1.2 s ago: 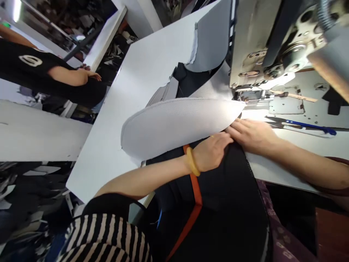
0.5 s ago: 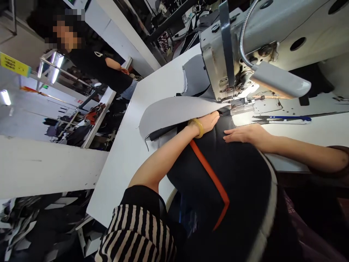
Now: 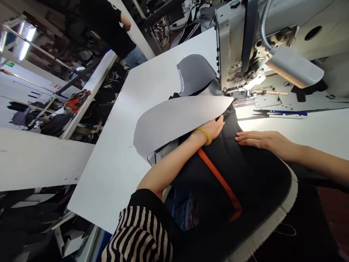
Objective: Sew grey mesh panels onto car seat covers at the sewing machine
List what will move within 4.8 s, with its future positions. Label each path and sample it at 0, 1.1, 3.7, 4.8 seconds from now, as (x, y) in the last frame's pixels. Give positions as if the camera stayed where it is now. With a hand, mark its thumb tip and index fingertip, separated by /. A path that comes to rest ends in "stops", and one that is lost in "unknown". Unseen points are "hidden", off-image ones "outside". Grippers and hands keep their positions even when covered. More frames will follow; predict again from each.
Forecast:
black car seat cover with orange stripe: (232, 173) (223, 160) (230, 177) (230, 172)
curved grey mesh panel: (177, 120) (176, 102) (185, 101) (158, 130)
left hand: (223, 123)/(221, 118) (235, 109)/(224, 112) (226, 120)/(228, 118) (222, 111)/(224, 111)

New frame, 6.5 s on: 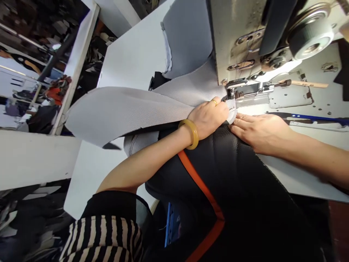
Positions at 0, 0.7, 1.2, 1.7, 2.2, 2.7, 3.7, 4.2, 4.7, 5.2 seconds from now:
black car seat cover with orange stripe: (229, 189) (229, 189) (230, 192) (231, 184) (235, 188) (236, 189) (235, 189) (237, 188) (240, 186) (243, 192)
curved grey mesh panel: (137, 113) (136, 118) (136, 127) (141, 118) (142, 128) (141, 127) (147, 132) (148, 130) (151, 126) (155, 133)
left hand: (221, 111)/(221, 115) (223, 114)/(222, 115) (227, 112)/(223, 116) (227, 102)/(226, 106) (227, 107)/(223, 114) (229, 109)/(223, 114) (227, 111)/(225, 115) (230, 109)/(229, 114) (230, 103)/(231, 105) (226, 111)/(226, 115)
right hand: (241, 132)/(234, 132) (241, 132)/(232, 131) (242, 130)/(231, 129) (244, 118)/(236, 121) (246, 121)/(235, 125) (245, 125)/(231, 126) (243, 124)/(231, 124) (245, 122)/(235, 125) (247, 117)/(230, 116) (246, 118)/(236, 120)

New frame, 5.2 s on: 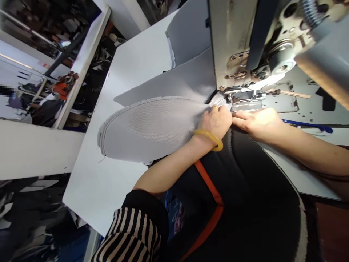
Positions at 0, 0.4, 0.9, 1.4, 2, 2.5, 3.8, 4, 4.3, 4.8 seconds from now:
black car seat cover with orange stripe: (234, 188) (229, 183) (229, 184) (229, 186) (228, 187) (229, 189) (234, 182) (234, 181) (224, 180) (217, 190)
curved grey mesh panel: (158, 130) (161, 133) (162, 132) (163, 130) (166, 133) (167, 134) (173, 127) (174, 126) (173, 125) (173, 115)
left hand: (223, 113)/(223, 117) (214, 115)/(217, 116) (216, 120)/(220, 116) (218, 123)/(222, 118) (220, 119)/(222, 117) (221, 119)/(223, 117) unknown

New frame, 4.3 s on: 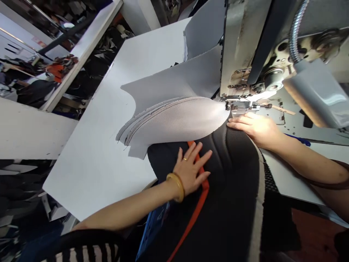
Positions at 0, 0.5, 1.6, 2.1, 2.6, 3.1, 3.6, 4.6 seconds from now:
black car seat cover with orange stripe: (215, 178) (208, 188) (208, 180) (205, 178) (186, 171) (189, 168) (189, 171) (193, 168)
curved grey mesh panel: (174, 122) (176, 112) (180, 114) (183, 116) (183, 106) (183, 108) (187, 114) (196, 121)
left hand: (207, 166)/(210, 148) (196, 138)/(209, 131) (222, 123)/(223, 120) (196, 164)/(199, 147) (187, 140)/(196, 134) (204, 116)/(215, 112) (211, 125)/(217, 120) (176, 142)/(184, 141)
right hand: (237, 129)/(227, 126) (235, 135)/(226, 131) (236, 130)/(228, 130) (237, 135)/(225, 129) (235, 141)/(220, 134) (230, 140)/(222, 139) (231, 133)/(222, 133) (234, 131)/(223, 126)

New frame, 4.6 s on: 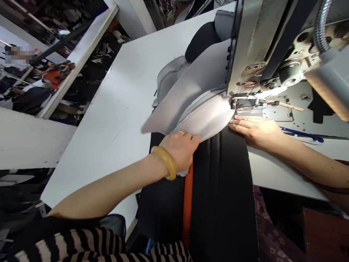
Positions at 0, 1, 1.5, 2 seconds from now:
black car seat cover with orange stripe: (202, 171) (208, 180) (207, 175) (207, 171)
curved grey mesh panel: (202, 122) (203, 130) (203, 128) (204, 124)
left hand: (182, 145)/(190, 143) (220, 132)/(226, 124) (223, 128)/(228, 121) (223, 126)/(227, 118)
right hand: (241, 131)/(229, 126) (240, 134)/(228, 135) (239, 136)/(230, 135) (237, 135)/(228, 132)

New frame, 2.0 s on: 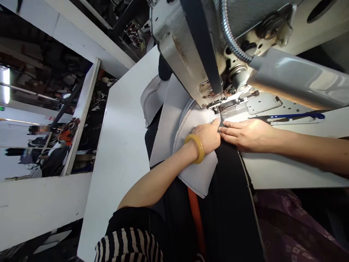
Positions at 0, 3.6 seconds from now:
black car seat cover with orange stripe: (214, 186) (174, 184)
curved grey mesh panel: (195, 137) (199, 154)
left hand: (213, 133)/(217, 122) (220, 182)/(223, 176)
right hand: (231, 138)/(221, 136) outside

